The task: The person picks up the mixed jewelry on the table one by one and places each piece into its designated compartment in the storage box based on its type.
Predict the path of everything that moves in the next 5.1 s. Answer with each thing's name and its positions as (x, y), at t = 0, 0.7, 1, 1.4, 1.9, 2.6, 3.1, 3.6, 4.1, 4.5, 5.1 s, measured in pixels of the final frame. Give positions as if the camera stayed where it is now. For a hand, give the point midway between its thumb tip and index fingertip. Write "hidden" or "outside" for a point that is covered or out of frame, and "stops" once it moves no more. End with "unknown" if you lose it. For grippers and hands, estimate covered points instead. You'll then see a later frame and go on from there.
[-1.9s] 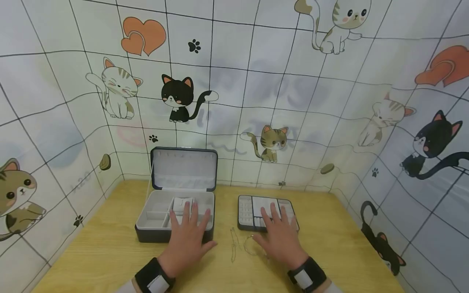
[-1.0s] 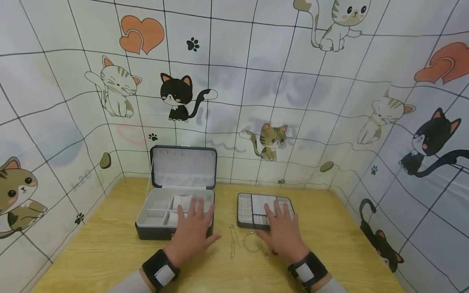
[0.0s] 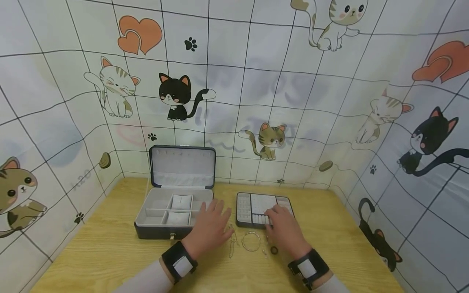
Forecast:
left hand: (235, 220) (250, 224) stops
right hand: (269, 220) (270, 223) (271, 225) (276, 227) (277, 230) (281, 235) (278, 239) (278, 239) (279, 238) stops

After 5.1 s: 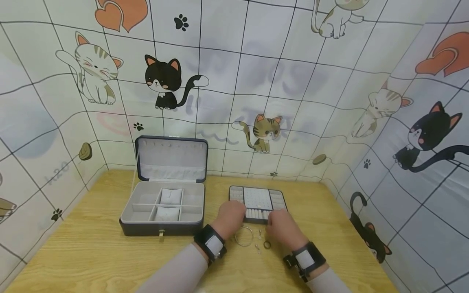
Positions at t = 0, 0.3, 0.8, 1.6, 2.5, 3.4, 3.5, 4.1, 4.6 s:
right hand: (274, 230) (274, 225) (272, 223) (272, 216) (273, 216) (273, 216) (273, 216) (271, 212) (270, 213)

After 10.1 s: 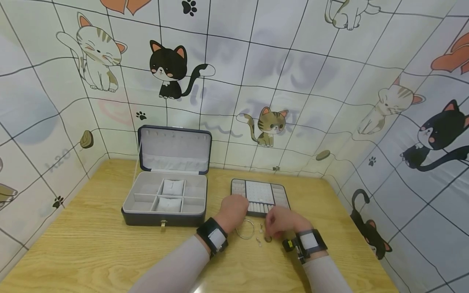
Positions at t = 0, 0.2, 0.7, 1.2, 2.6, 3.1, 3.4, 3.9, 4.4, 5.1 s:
dark ring: (268, 238) (268, 238) (268, 239) hidden hidden hidden (268, 236) (266, 231) (265, 223) (265, 211)
right hand: (271, 234) (270, 236) (270, 237) (274, 238) (277, 239) (275, 238) (273, 236) (269, 230) (268, 221) (267, 211)

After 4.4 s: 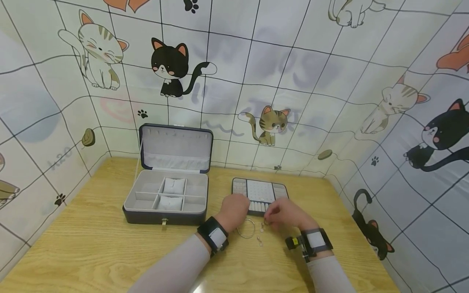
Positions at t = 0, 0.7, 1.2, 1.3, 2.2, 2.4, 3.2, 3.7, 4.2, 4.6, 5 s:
dark ring: (266, 222) (266, 210) (270, 204) stops
right hand: (269, 221) (268, 210) (273, 203) stops

